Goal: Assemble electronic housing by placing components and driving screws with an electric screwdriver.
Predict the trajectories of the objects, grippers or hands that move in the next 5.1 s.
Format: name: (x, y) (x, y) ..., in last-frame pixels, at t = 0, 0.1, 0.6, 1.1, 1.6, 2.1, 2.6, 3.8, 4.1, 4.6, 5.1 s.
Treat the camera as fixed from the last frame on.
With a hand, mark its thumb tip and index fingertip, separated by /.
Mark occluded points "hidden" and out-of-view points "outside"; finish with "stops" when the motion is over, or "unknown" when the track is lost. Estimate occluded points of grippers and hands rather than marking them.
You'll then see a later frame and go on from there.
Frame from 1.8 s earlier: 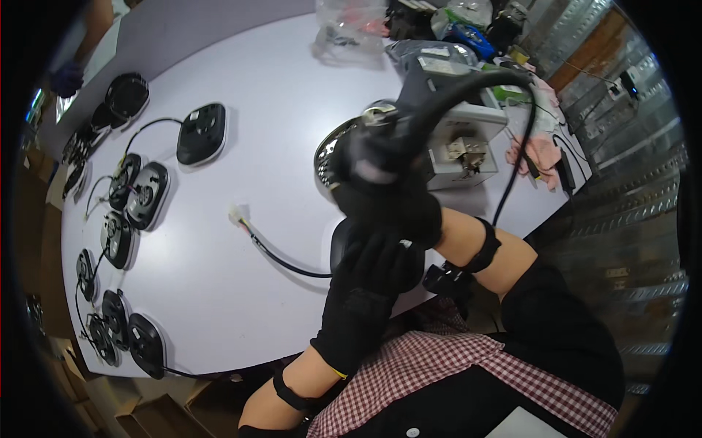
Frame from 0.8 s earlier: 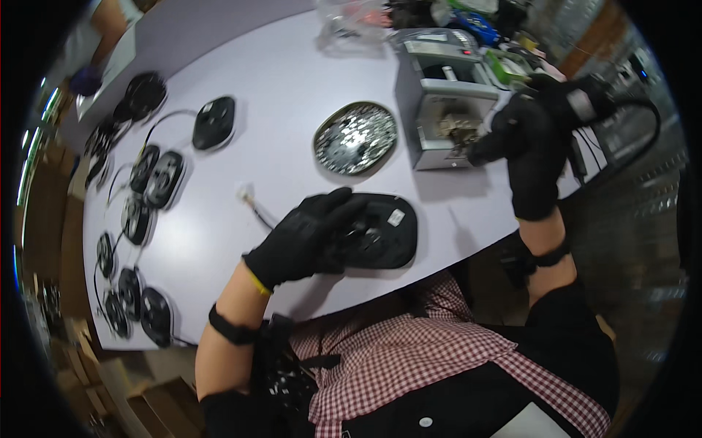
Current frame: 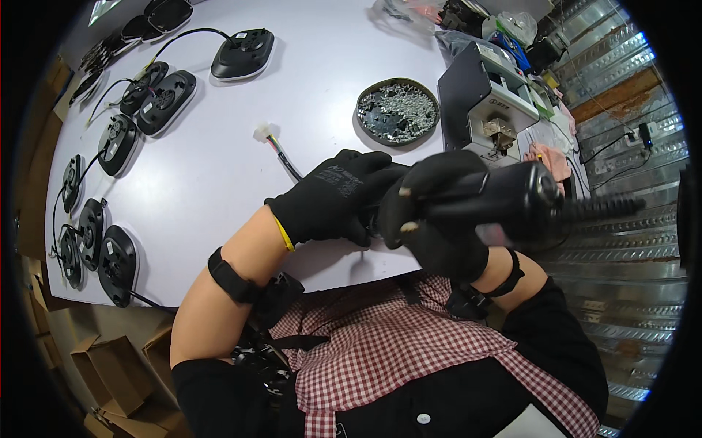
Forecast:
black electric screwdriver: (483, 204) (465, 230) (526, 197) (563, 185) (564, 180) (570, 185) (573, 193) (551, 175) (531, 155) (514, 141) (501, 156)
black housing with cable: (384, 205) (383, 202) (398, 204) (402, 205) (402, 205) (402, 205) (402, 205) (402, 205) (399, 206) (401, 206) (389, 215)
left hand: (363, 235)/(405, 174) (370, 232)/(404, 174) (366, 236)/(404, 175) (364, 114)/(366, 111) (376, 113)/(375, 105) (402, 194)/(400, 209) (407, 199)/(406, 216) (399, 236)/(386, 217) (398, 243)/(383, 221) (381, 235)/(384, 217) (393, 241)/(382, 230)
right hand: (400, 210)/(398, 184) (389, 222)/(384, 202) (455, 208)/(461, 167) (563, 182)/(563, 154) (564, 174)/(566, 147) (602, 190)/(598, 152) (607, 201)/(601, 157) (584, 174)/(571, 133) (552, 158)/(534, 115) (518, 149)/(493, 109) (522, 154)/(505, 131)

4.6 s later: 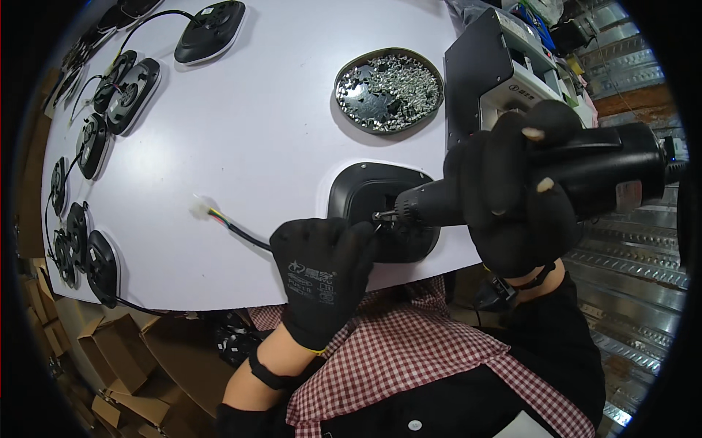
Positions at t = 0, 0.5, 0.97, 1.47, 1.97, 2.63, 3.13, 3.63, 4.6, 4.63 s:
black electric screwdriver: (543, 181) (518, 199) (513, 208) (483, 159) (543, 195) (549, 155) (529, 168) (592, 208) (610, 168) (606, 165)
black housing with cable: (384, 212) (370, 222) (372, 223) (368, 225) (368, 229) (226, 355) hidden hidden hidden hidden
black housing with cable: (103, 268) (103, 268) (103, 268) (103, 268) (103, 268) (103, 268) (105, 268) (106, 266) (385, 209) (385, 209)
left hand: (360, 245)/(362, 227) (373, 251)/(358, 242) (379, 253)/(360, 249) (364, 250)/(355, 231) (362, 245)/(348, 221) (227, 368)/(220, 360) (123, 297)/(88, 278) (125, 276)/(102, 240) (387, 248)/(380, 175) (389, 246)/(381, 176)
right hand: (546, 196)/(516, 118) (550, 205)/(531, 158) (556, 216)/(549, 165) (447, 154)/(432, 108) (539, 172)/(499, 75) (584, 150)/(565, 128) (546, 148)/(537, 126) (595, 186)/(596, 157) (586, 131)/(586, 121) (580, 129)/(578, 121)

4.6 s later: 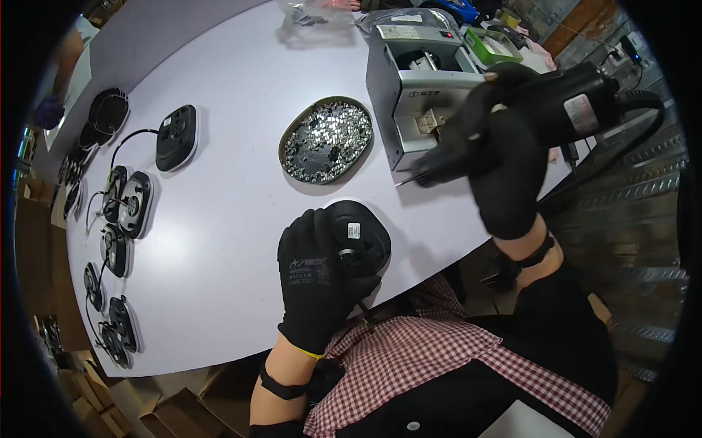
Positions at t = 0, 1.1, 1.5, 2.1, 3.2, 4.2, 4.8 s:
black electric screwdriver: (518, 126) (379, 136) (544, 112) (507, 223) (572, 151) (407, 139) (411, 148)
black housing with cable: (351, 243) (352, 245) (353, 246) (353, 240) (366, 258) (362, 255) (360, 249)
left hand: (368, 272)/(335, 220) (368, 251)/(347, 222) (371, 273)/(336, 221) (370, 265)/(333, 215) (373, 287)/(366, 224) (391, 285)/(398, 251) (402, 284)/(408, 243)
right hand: (472, 107)/(465, 101) (336, 161)/(336, 129) (504, 94)/(505, 82) (439, 241)/(445, 196) (576, 128)/(574, 100) (339, 171)/(332, 127) (347, 182)/(338, 166)

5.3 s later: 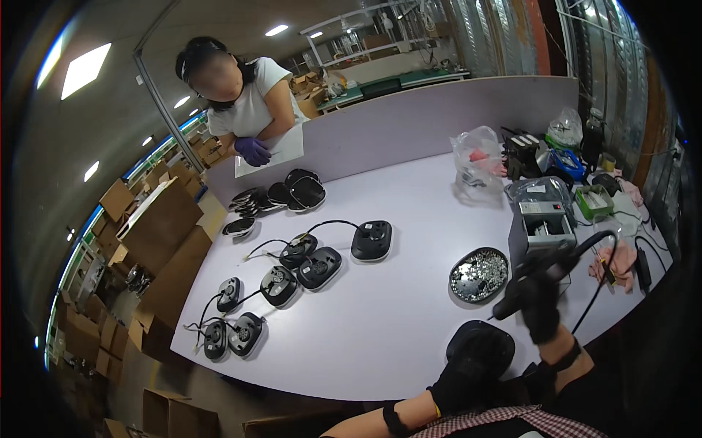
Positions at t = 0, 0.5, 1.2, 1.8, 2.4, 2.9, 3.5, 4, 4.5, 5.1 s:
black electric screwdriver: (537, 283) (604, 248) (553, 276) (518, 297) (516, 304) (514, 306) (506, 301) (462, 305) (471, 322) (546, 260)
black housing with cable: (480, 349) (476, 338) (477, 335) (473, 338) (472, 339) (472, 339) (472, 339) (476, 336) (472, 337) (476, 332)
left hand: (501, 363)/(508, 346) (490, 367)/(502, 335) (495, 356)/(506, 336) (468, 348)/(460, 330) (469, 357)/(470, 348) (463, 355)/(464, 347) (466, 360)/(460, 344) (489, 364)/(501, 352) (491, 369)/(499, 361) (447, 284)/(448, 280)
right hand: (512, 279)/(517, 266) (592, 233)/(600, 218) (563, 261)/(550, 246) (541, 283)/(526, 256) (533, 300)/(523, 279) (534, 299)/(523, 275) (520, 294)/(508, 269) (446, 319)/(449, 298) (451, 341)/(453, 324) (552, 254)/(549, 239)

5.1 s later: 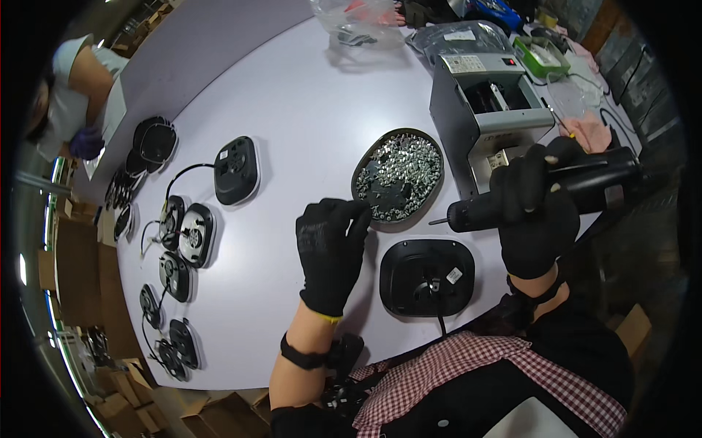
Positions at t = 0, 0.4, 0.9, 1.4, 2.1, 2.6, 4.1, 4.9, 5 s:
black electric screwdriver: (546, 195) (539, 178) (553, 229) (556, 246) (560, 234) (565, 227) (477, 275) (489, 295) (556, 231)
left hand: (364, 214)/(363, 207) (367, 195)/(366, 188) (405, 270)/(412, 271) (399, 273)/(411, 276) (410, 271)/(424, 270) (428, 291)/(427, 279) (429, 297)/(415, 293) (422, 293)/(412, 290) (411, 312)/(396, 306)
right hand: (558, 186)/(550, 153) (560, 183)/(547, 142) (613, 209)/(601, 192) (616, 237)/(604, 198) (617, 224)/(601, 177) (619, 212)/(604, 186) (495, 288)/(496, 247) (547, 325)/(512, 259) (628, 243)/(598, 181)

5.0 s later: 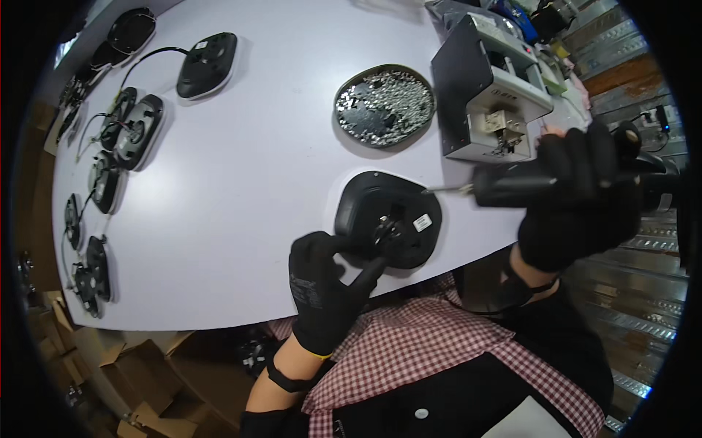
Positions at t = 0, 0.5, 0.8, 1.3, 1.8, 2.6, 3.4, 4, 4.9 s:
black electric screwdriver: (576, 184) (509, 167) (486, 163) (500, 171) (496, 169) (485, 187) (486, 187) (486, 188) (477, 183)
black housing with cable: (387, 220) (201, 331) hidden hidden hidden hidden hidden hidden hidden
left hand: (372, 257)/(357, 246) (218, 379)/(204, 367) (148, 332)/(140, 324) (168, 306)/(160, 299) (192, 305)/(181, 298) (219, 271)/(218, 270) (217, 269)/(217, 269) (218, 269)/(218, 269) (217, 264)/(212, 262)

